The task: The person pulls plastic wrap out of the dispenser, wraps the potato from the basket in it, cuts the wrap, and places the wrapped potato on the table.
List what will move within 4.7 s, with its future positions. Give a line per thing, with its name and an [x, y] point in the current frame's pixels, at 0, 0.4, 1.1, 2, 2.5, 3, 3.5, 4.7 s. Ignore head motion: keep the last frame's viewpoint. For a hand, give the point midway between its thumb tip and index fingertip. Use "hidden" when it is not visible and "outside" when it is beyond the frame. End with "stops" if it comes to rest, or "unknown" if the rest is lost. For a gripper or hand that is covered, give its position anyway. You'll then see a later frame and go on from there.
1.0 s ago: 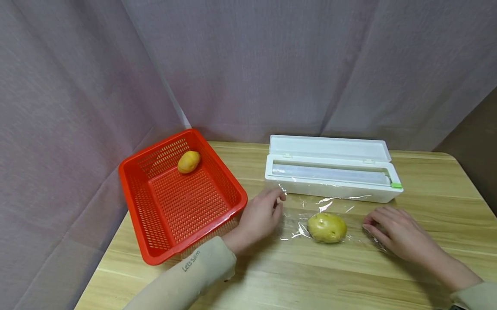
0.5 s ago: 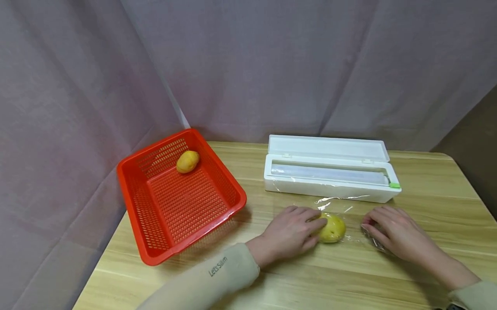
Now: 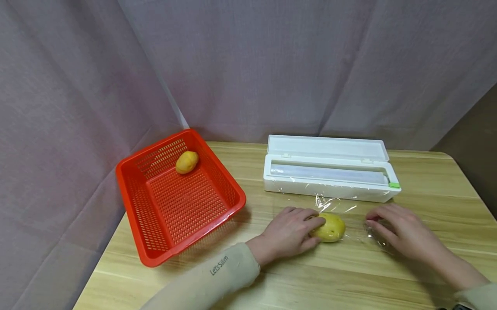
yellow potato: [327, 227] [327, 227] [326, 227] [326, 222] [326, 219] [326, 216] [324, 212] [324, 206]
clear plastic wrap sheet: [329, 216] [330, 216] [327, 214] [327, 212] [328, 210] [327, 208] [327, 206] [327, 202]
left hand: [329, 229] [330, 229] [332, 231] [327, 220] [327, 218] [327, 214] [328, 209] [327, 204]
right hand: [373, 222] [379, 212] [345, 230] [343, 220] [340, 216] [340, 213] [341, 210] [339, 209]

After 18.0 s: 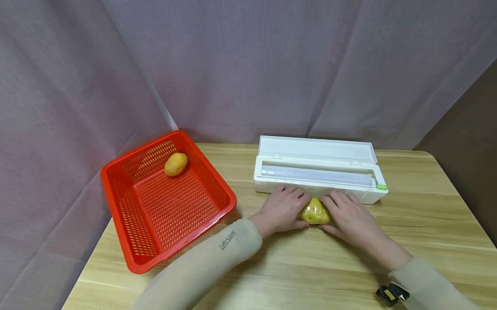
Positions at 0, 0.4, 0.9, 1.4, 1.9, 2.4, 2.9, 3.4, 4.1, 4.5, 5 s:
clear plastic wrap sheet: [315, 207] [315, 207] [318, 206] [318, 206] [319, 208] [329, 212] stops
left hand: [315, 212] [314, 212] [316, 214] [317, 213] [320, 211] [336, 198] [361, 188] [381, 184] [389, 187] [389, 187] [386, 184]
right hand: [327, 212] [326, 212] [328, 209] [328, 210] [333, 207] [361, 195] [383, 186] stops

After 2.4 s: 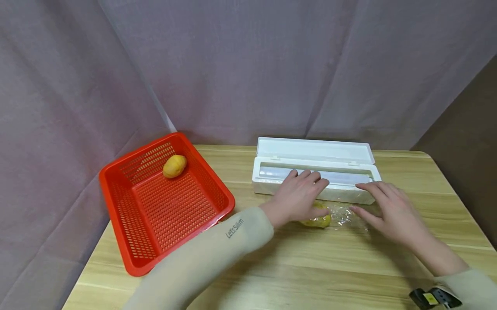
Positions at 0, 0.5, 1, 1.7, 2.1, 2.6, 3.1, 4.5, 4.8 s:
left hand: [334, 199] [359, 188] [379, 185] [387, 187] [387, 188] [383, 184] [387, 188] [367, 183] [361, 179]
right hand: [358, 196] [380, 186] [382, 184] [383, 186] [382, 187] [382, 186] [382, 185] [378, 185] [378, 185]

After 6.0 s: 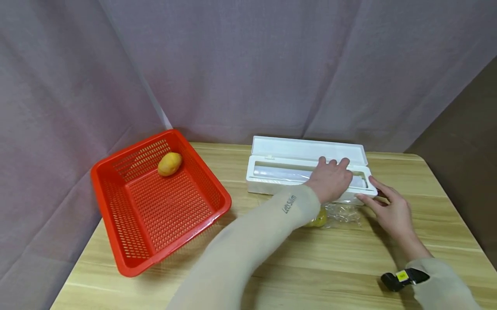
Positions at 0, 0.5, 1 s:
left hand: [351, 182] [334, 181] [319, 178]

